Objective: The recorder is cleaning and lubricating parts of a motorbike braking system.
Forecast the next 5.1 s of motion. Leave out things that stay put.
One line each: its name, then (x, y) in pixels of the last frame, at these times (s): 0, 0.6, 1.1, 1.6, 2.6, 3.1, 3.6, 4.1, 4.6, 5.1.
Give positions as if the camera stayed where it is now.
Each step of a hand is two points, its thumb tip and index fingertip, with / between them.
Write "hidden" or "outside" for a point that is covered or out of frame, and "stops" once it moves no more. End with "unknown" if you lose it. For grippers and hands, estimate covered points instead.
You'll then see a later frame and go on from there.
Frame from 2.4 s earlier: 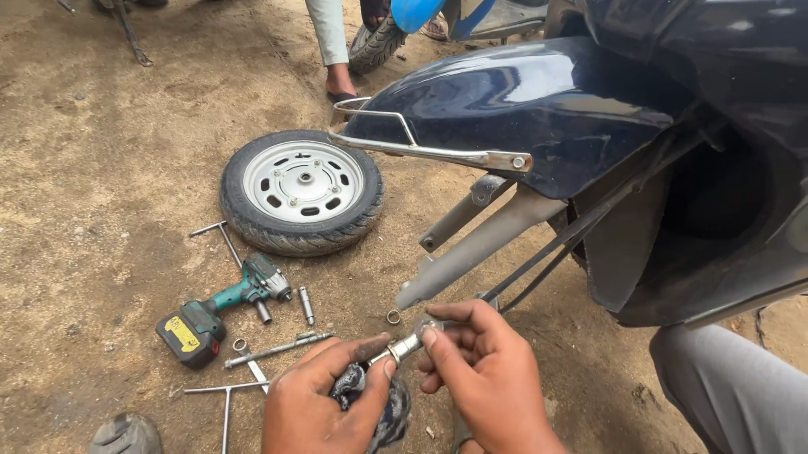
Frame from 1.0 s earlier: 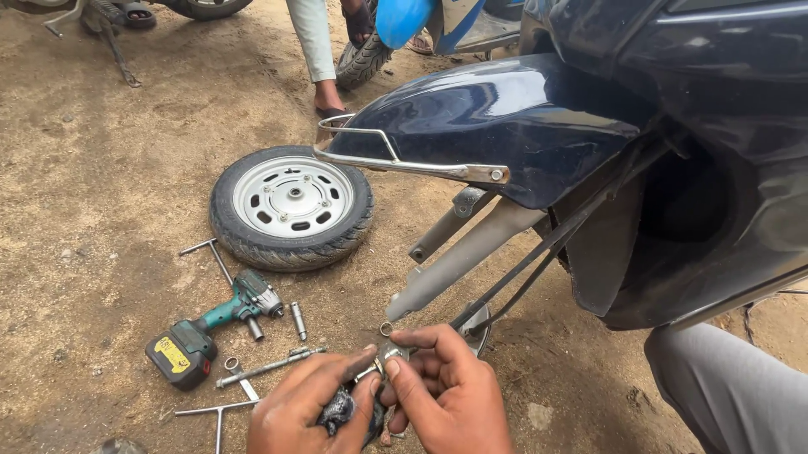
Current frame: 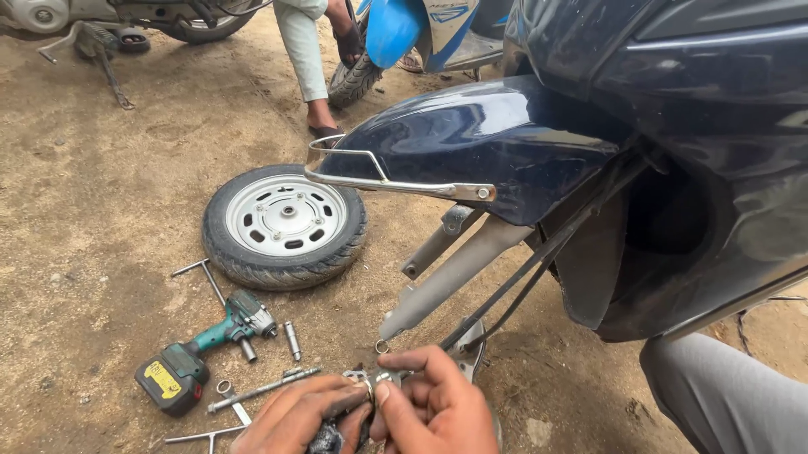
steel brake cam shaft: (371, 390) (382, 374) (327, 347) (358, 374) (370, 355) (366, 356) (342, 371) (385, 379) (384, 380) (376, 422)
black and grey patterned rag: (331, 438) (355, 426) (344, 391) (335, 406) (338, 403) (353, 403) (359, 393) (364, 407) (351, 389) (345, 396)
left hand: (359, 401)/(350, 388) (346, 391)/(340, 378) (331, 378)/(328, 327) (330, 392)/(330, 328) (285, 372)/(299, 365) (315, 409)/(343, 358) (329, 381)/(346, 368) (346, 390)/(367, 383) (362, 412)/(360, 373) (349, 391)/(359, 379)
right hand: (390, 382)/(389, 356) (413, 349)/(399, 339) (398, 384)/(391, 368) (394, 394)/(393, 373) (410, 358)/(400, 366) (404, 359)/(395, 365) (401, 382)/(395, 360) (398, 383)/(387, 356) (391, 388)/(381, 380) (380, 434)/(370, 405)

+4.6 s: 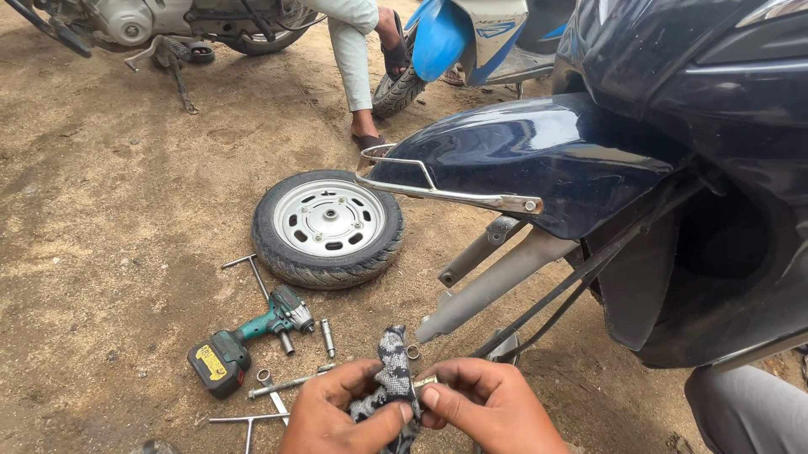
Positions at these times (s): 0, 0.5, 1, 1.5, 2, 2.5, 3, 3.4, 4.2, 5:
steel brake cam shaft: (423, 383) (414, 423) (429, 387) (427, 393) (447, 366) (450, 388) (452, 377) (442, 369) (430, 350) (407, 355)
black and grey patterned rag: (391, 388) (384, 396) (389, 382) (376, 379) (388, 371) (385, 384) (356, 373) (372, 379) (382, 422) (375, 417)
flat metal washer with pointer tab: hidden hidden hidden hidden hidden (489, 344) (491, 340) (468, 348) hidden (443, 379)
left hand: (402, 411)/(399, 374) (388, 391)/(397, 381) (401, 402)/(404, 373) (376, 360)/(378, 345) (381, 386)/(395, 355) (411, 419)/(403, 373) (397, 409)/(394, 368) (393, 385)/(396, 352) (402, 388)/(411, 350) (407, 400)/(403, 356)
right hand: (430, 391)/(420, 383) (419, 434)/(411, 405) (431, 395)/(425, 368) (435, 410)/(430, 380) (482, 376)/(479, 349) (480, 394)/(479, 359) (491, 388)/(485, 358) (477, 380)/(466, 358) (467, 373)/(448, 364) (451, 383)/(451, 369)

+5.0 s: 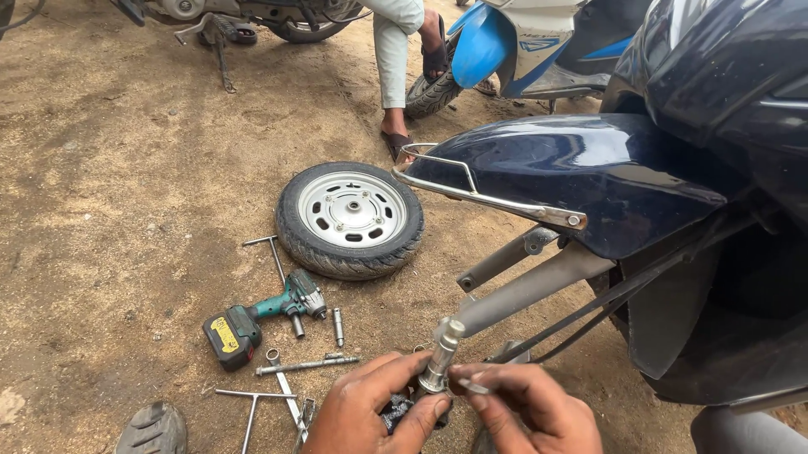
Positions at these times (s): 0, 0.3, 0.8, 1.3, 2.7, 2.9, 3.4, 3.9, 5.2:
steel brake cam shaft: (441, 357) (450, 364) (455, 368) (418, 363) (443, 363) (443, 363) (438, 354) (425, 351) (423, 340)
black and grey patterned rag: (404, 414) (401, 415) (403, 414) (427, 421) (400, 420) (399, 423) (408, 418) (435, 420) (412, 428)
flat metal washer with pointer tab: (473, 386) (448, 399) (437, 397) (481, 388) (444, 420) (444, 423) (453, 397) (503, 361) (433, 373)
left hand: (439, 401)/(435, 357) (431, 408)/(442, 352) (430, 407)/(441, 360) (424, 402)/(412, 344) (429, 405)/(433, 350) (428, 405)/(433, 350) (426, 397)/(426, 342) (434, 390)/(420, 341) (421, 379)/(420, 349)
right hand: (481, 391)/(483, 377) (458, 406)/(457, 391) (454, 406)/(449, 388) (483, 395)/(488, 376) (458, 432)/(458, 418) (463, 432)/(465, 421) (454, 424)/(463, 411) (502, 381)/(511, 361) (445, 386)/(445, 371)

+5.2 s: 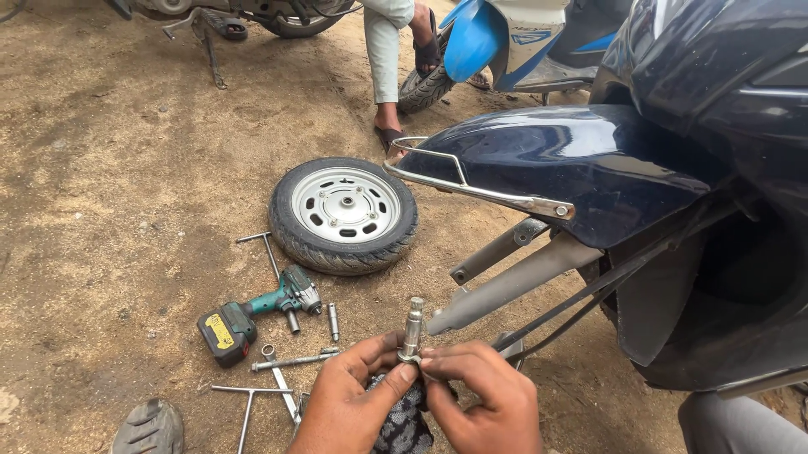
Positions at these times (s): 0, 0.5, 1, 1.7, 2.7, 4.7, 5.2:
steel brake cam shaft: (412, 332) (379, 321) (378, 320) (379, 321) (377, 301) hidden hidden
black and grey patterned rag: (401, 419) (364, 418) (374, 392) (374, 398) (370, 387) hidden hidden
flat metal washer with pointer tab: (422, 363) hidden hidden hidden (401, 333) hidden hidden
long steel socket: (333, 322) (333, 322) (333, 322) (333, 322) hidden (350, 339) (360, 343)
left hand: (410, 370)/(410, 340) (382, 351)/(380, 329) (375, 354)/(376, 327) (376, 352)/(380, 332) (373, 328)/(386, 312) unknown
right hand: (434, 376)/(433, 361) (396, 361)/(399, 342) (407, 347)/(408, 337) (412, 350)/(414, 333) (399, 362)/(404, 334) (339, 346)/(351, 340) (354, 345)/(358, 341)

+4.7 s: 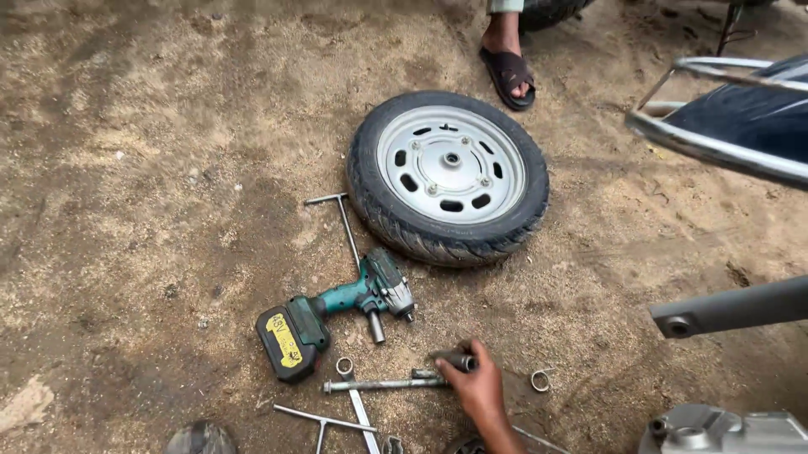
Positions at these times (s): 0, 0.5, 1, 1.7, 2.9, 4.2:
steel brake cam shaft: hidden hidden hidden (333, 435) outside outside
long steel socket: (454, 361) (469, 369) (496, 365) outside hidden hidden
right hand: (439, 368)/(455, 359) (465, 376)/(466, 365) (520, 382)/(512, 370) outside unknown

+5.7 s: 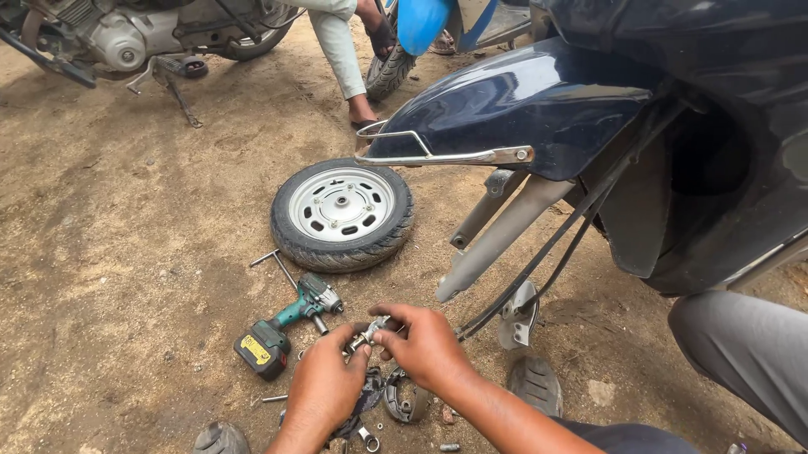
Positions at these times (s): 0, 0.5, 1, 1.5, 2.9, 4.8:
steel brake cam shaft: (364, 337) (370, 341) (372, 331) (374, 331) (330, 340) (352, 446)
black and grey patterned rag: (364, 396) (366, 396) (370, 390) (369, 401) (347, 388) outside
flat metal washer with pointer tab: (379, 325) (395, 317) (402, 312) (398, 312) (412, 437) (412, 437)
left hand: (367, 349)/(362, 330) (370, 353)/(366, 329) (372, 345)/(367, 326) (372, 350)/(368, 329) (310, 303)/(329, 316) (349, 423)/(352, 435)
right hand: (377, 334)/(374, 309) (382, 325)/(387, 312) (387, 324)/(392, 314) (397, 316)/(396, 304) outside unknown

